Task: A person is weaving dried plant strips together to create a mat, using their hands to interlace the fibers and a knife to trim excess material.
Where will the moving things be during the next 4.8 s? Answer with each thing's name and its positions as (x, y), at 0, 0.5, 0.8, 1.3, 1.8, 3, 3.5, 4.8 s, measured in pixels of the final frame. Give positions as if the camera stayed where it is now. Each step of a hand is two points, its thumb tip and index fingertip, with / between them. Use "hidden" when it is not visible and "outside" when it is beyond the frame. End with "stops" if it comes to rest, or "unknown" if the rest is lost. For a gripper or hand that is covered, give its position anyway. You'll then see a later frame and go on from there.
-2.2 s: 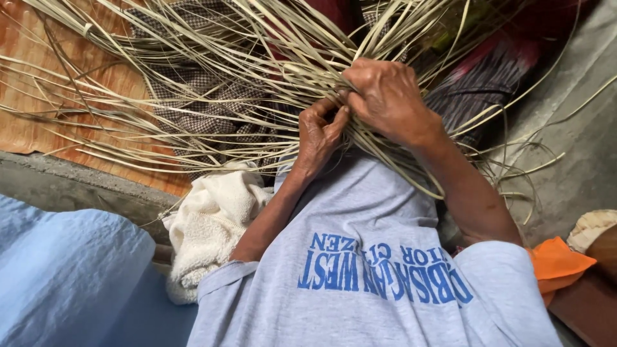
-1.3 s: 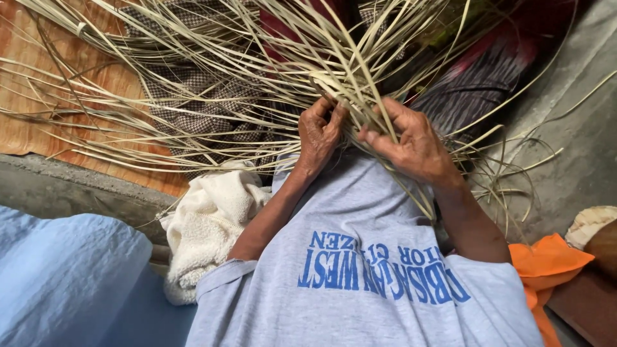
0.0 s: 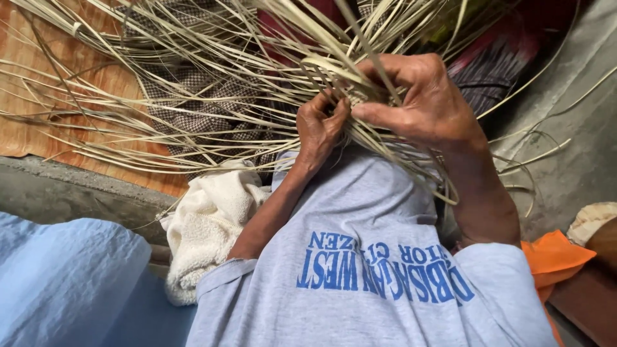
partly woven straw mat with long loose strips: (351, 96) (351, 95) (352, 96) (352, 94) (355, 88) (355, 87) (355, 87) (351, 81)
left hand: (348, 100)/(345, 102) (349, 104)/(344, 113) (350, 102)/(349, 99) (352, 96)/(346, 108) (356, 90)/(343, 86) unknown
right hand: (355, 108)/(353, 93) (343, 85)/(344, 77) (356, 96)/(360, 89) (406, 115)/(414, 76) (366, 170)/(381, 137) (432, 162)/(417, 141) (513, 157)/(517, 139) (356, 85)/(360, 81)

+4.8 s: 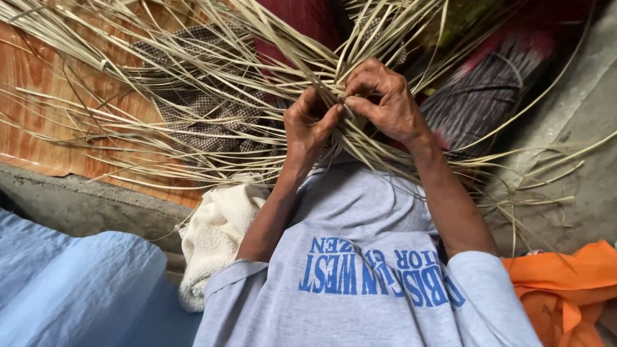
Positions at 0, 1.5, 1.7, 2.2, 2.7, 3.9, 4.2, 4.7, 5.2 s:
left hand: (344, 109)/(337, 100) (325, 106)/(319, 97) (325, 101)/(319, 103) (328, 111)/(328, 117) (332, 112)/(332, 123) (332, 121)/(330, 128) (335, 122)/(333, 121) (333, 121)/(335, 124) (333, 116)/(336, 122)
right hand: (345, 103)/(348, 100) (347, 141)/(363, 114) (347, 143)/(362, 116) (347, 142)/(360, 115) (348, 143)/(361, 116) (318, 105)/(322, 102) (335, 119)/(336, 119) (359, 131)/(352, 136) (367, 125)/(368, 122)

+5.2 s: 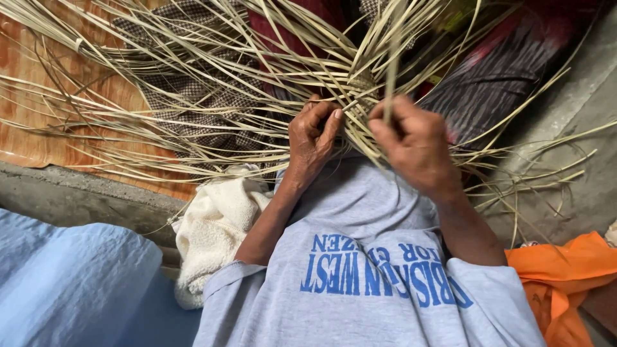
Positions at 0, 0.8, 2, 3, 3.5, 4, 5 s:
right hand: (376, 121)/(378, 117) (336, 114)/(327, 109) (368, 135)/(374, 131) (369, 123)/(375, 126) (362, 132)/(365, 128) (344, 110)/(349, 105) (371, 122)/(374, 118)

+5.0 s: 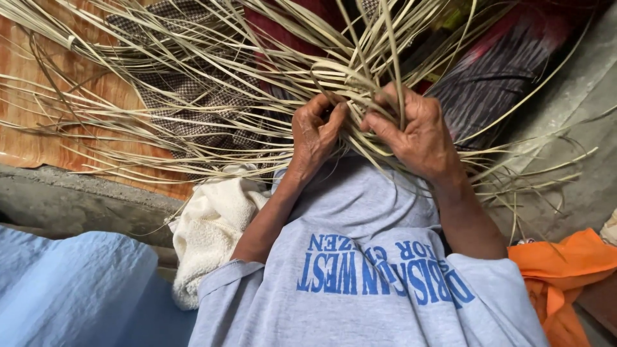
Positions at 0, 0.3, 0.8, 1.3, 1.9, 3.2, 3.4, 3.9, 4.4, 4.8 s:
left hand: (344, 104)/(346, 107) (347, 102)/(348, 103) (347, 99)/(349, 104) (348, 98)/(348, 105) (349, 105)/(350, 105) (349, 105)/(350, 112) (349, 105)/(350, 112) (349, 104)/(351, 112) (347, 106)/(349, 109) (332, 119)/(322, 101)
right hand: (368, 121)/(371, 117) (371, 139)/(373, 137) (366, 128)/(380, 130) (371, 128)/(373, 128) (378, 102)/(384, 52) (415, 135)/(411, 129) (363, 117)/(358, 107) (347, 93)/(360, 101) (512, 161)/(511, 153) (476, 189)/(475, 176)

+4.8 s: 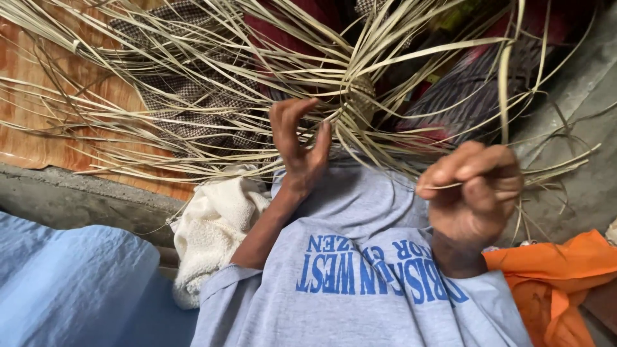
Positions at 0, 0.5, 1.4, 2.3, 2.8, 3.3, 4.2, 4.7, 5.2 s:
partly woven straw mat with long loose strips: (355, 100) (355, 96) (351, 98) (348, 97) (350, 98) (349, 101) (343, 106) (345, 107) (347, 109)
left hand: (330, 120)/(320, 102) (210, 147)/(220, 147) (312, 91)/(301, 83) (332, 101)/(329, 107) (336, 104)/(335, 117) (334, 110)/(334, 113) (336, 119)/(338, 115) stops
right hand: (469, 187)/(469, 174) (339, 140)/(350, 109) (337, 135)/(350, 103) (344, 135)/(349, 102) (423, 164)/(425, 141) (493, 270)/(483, 219) (326, 103)/(325, 96) (355, 152)/(351, 146) (378, 171)/(379, 169)

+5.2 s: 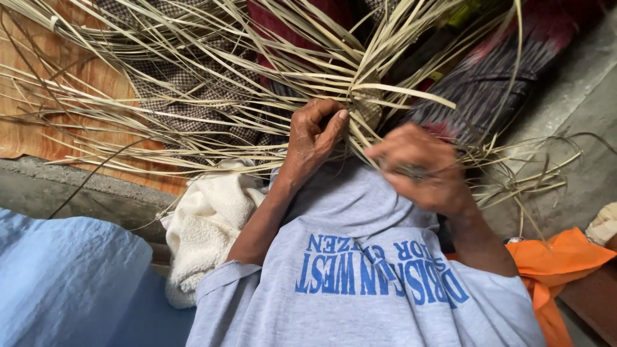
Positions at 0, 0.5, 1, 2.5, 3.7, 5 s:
right hand: (390, 173)/(391, 170) (360, 128)/(364, 114) (366, 141)/(364, 136) (342, 96)/(343, 82) (379, 132)/(385, 120) (593, 271)/(598, 280)

